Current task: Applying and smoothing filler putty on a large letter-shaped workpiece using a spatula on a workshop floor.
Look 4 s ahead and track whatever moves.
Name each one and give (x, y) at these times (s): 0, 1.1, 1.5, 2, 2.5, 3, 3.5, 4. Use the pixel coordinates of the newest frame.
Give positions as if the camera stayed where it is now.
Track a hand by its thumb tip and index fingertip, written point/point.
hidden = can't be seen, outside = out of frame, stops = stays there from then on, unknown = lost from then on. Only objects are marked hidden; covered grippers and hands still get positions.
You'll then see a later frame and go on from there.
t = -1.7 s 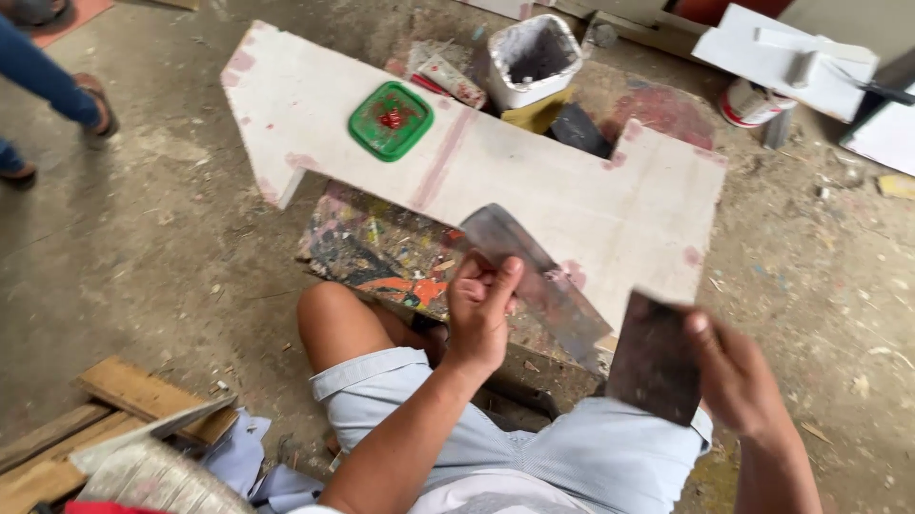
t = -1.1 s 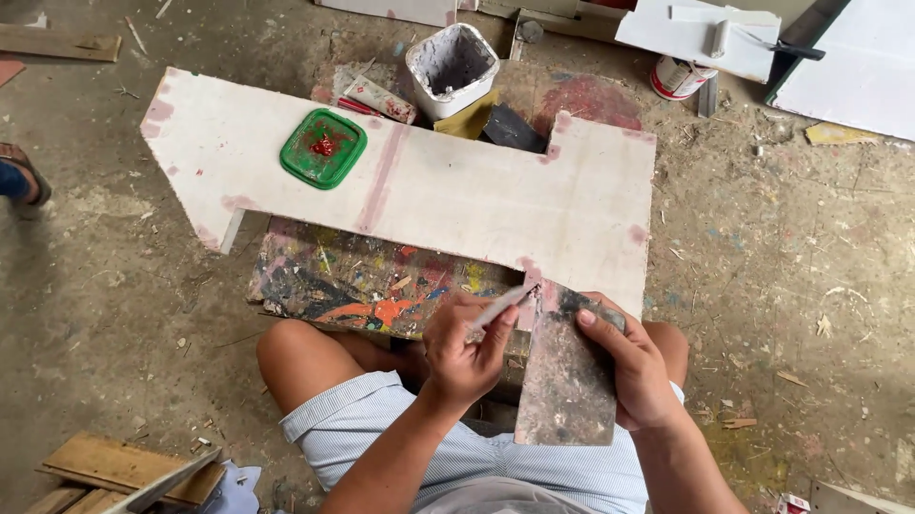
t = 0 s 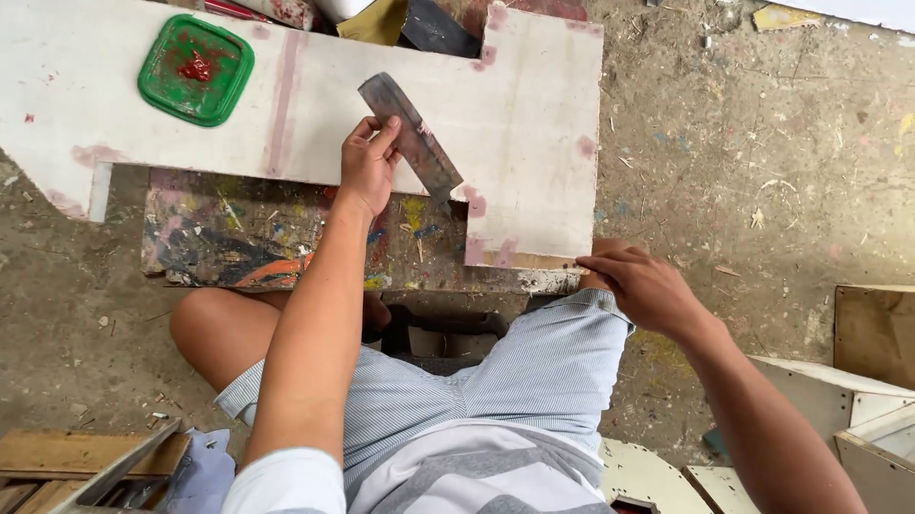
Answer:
wide rectangular metal scraper: (608, 267) (625, 269) (629, 267) (634, 264) (634, 258) (631, 259) stops
right hand: (599, 273)/(580, 262) (599, 301)/(564, 270) (610, 274)/(586, 263) (611, 297)/(587, 283) (611, 300)/(578, 269) (608, 281)/(586, 268) (611, 282)/(585, 275) (605, 290)/(574, 283)

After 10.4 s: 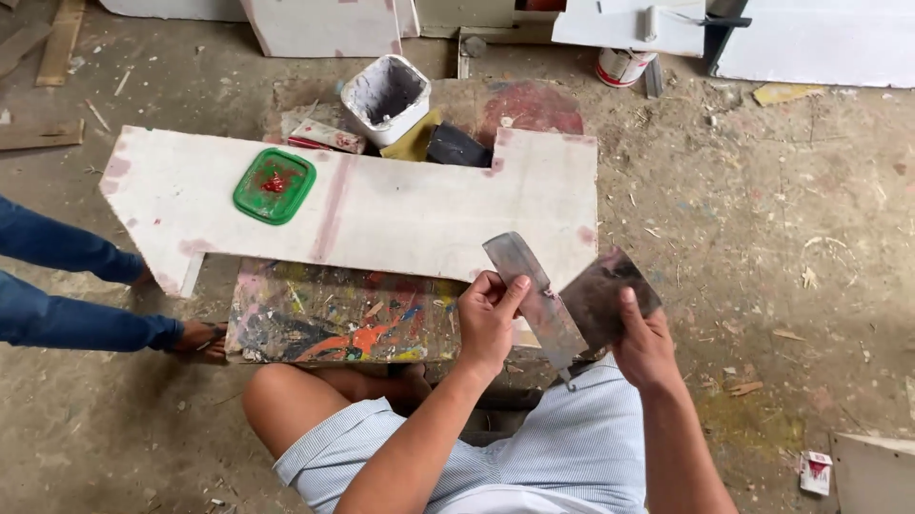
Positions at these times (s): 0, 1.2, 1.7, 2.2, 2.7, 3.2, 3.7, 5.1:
long narrow metal putty blade: (536, 300) (507, 259) (493, 263) (438, 224) (440, 222) stops
wide rectangular metal scraper: (608, 297) (572, 325) (671, 273) (641, 207) (614, 196) (605, 195) (607, 201) (623, 172)
left hand: (523, 277)/(510, 292) (526, 266)/(510, 287) (491, 250)/(485, 257) (427, 205)/(421, 212) (429, 205)/(420, 215) stops
right hand: (627, 284)/(605, 276) (580, 288)/(577, 293) (696, 257)/(685, 235) (638, 213)/(635, 184) (611, 201)/(609, 173) (602, 204)/(601, 174) (614, 219)/(604, 192) (621, 178)/(611, 150)

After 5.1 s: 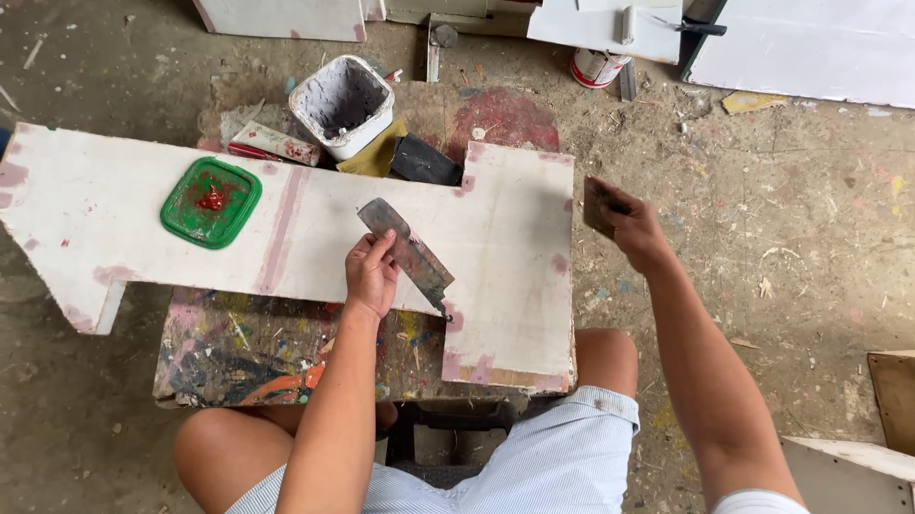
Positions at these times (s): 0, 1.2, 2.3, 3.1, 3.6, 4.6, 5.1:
long narrow metal putty blade: (406, 251) (405, 256) (404, 251) (403, 253) (403, 252) (420, 263) (495, 361)
wide rectangular metal scraper: (600, 207) hidden (662, 313) (613, 371) (618, 381) (647, 372) (562, 439)
left hand: (395, 231)/(381, 243) (396, 233)/(380, 247) (392, 234)/(382, 245) (393, 235)/(382, 247) (393, 234)/(381, 246) (411, 246)/(399, 259) (483, 335)/(472, 352)
right hand: (598, 214)/(589, 183) (619, 214)/(586, 211) (664, 333)/(630, 316) (604, 411)/(568, 398) (613, 419)/(576, 402) (660, 403)/(635, 367) (583, 413)/(554, 372)

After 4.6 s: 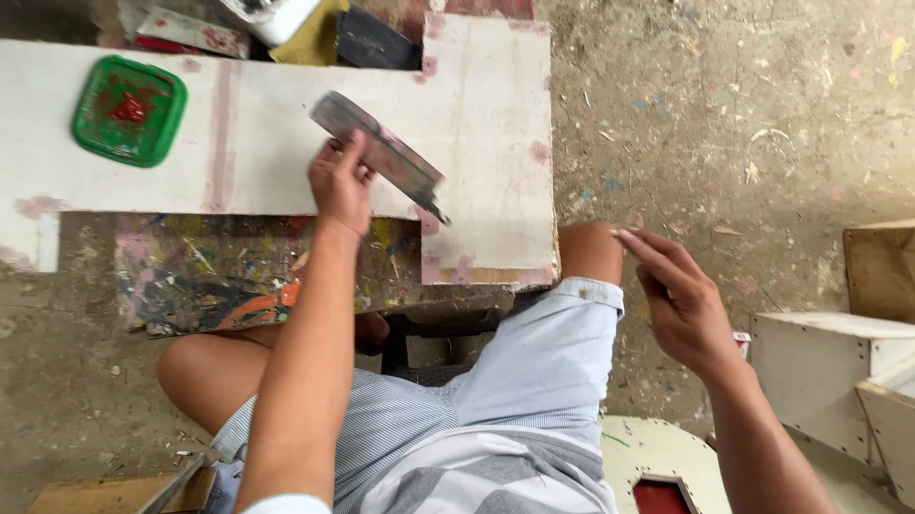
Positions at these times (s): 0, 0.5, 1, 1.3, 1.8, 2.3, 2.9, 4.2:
long narrow metal putty blade: (377, 151) (468, 247) (432, 230) (430, 233) (463, 277) (442, 257) (411, 249) (374, 168)
wide rectangular metal scraper: (629, 243) (540, 315) (596, 277) (558, 295) (509, 308) (530, 271) (567, 278) (596, 251)
left hand: (365, 131)/(353, 149) (453, 219)/(442, 240) (405, 223)/(405, 218) (404, 220)/(403, 231) (452, 223)/(471, 232) (420, 234)/(414, 249) (391, 236)/(388, 250) (362, 153)/(364, 155)
right hand: (641, 274)/(616, 238) (561, 286)/(530, 249) (623, 259)/(600, 242) (574, 253)/(566, 237) (509, 266)/(502, 239) (544, 237)/(526, 214) (588, 233)/(558, 221) (616, 261)/(575, 259)

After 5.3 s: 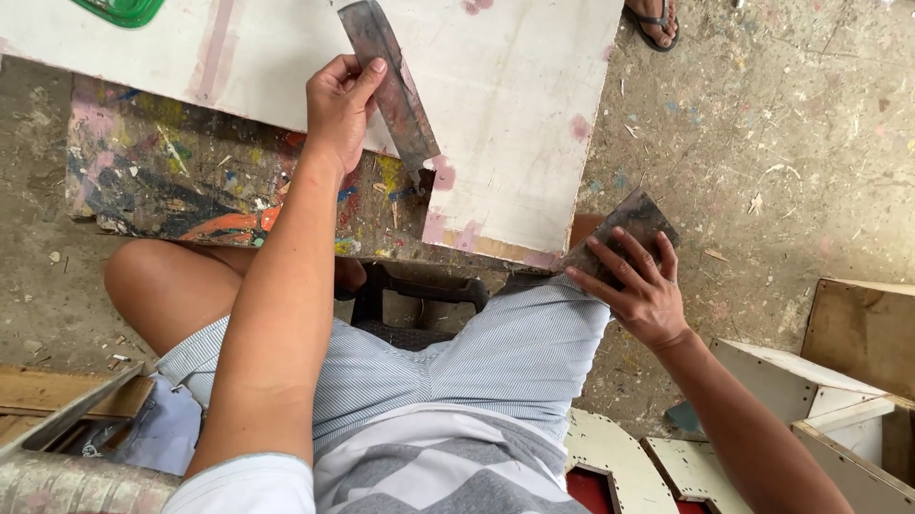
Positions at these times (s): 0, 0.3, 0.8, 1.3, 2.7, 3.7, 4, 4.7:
long narrow metal putty blade: (390, 89) (390, 91) (393, 94) (394, 91) (386, 91) (389, 90) (387, 93) (510, 216)
wide rectangular metal scraper: (622, 243) (617, 239) (643, 235) (608, 243) (650, 292) (624, 253) (617, 288) (575, 283)
left hand: (385, 68)/(380, 68) (384, 69)/(380, 69) (382, 71)/(378, 70) (384, 62)/(385, 67) (379, 67)/(374, 73) (383, 64)/(377, 76) (381, 66)/(376, 75) (502, 182)/(487, 198)
right hand: (594, 274)/(572, 269) (589, 268)/(566, 263) (620, 265)/(593, 246) (615, 276)/(570, 237) (655, 298)/(670, 257) (623, 265)/(616, 229) (626, 297)/(636, 257) (587, 266)/(569, 217)

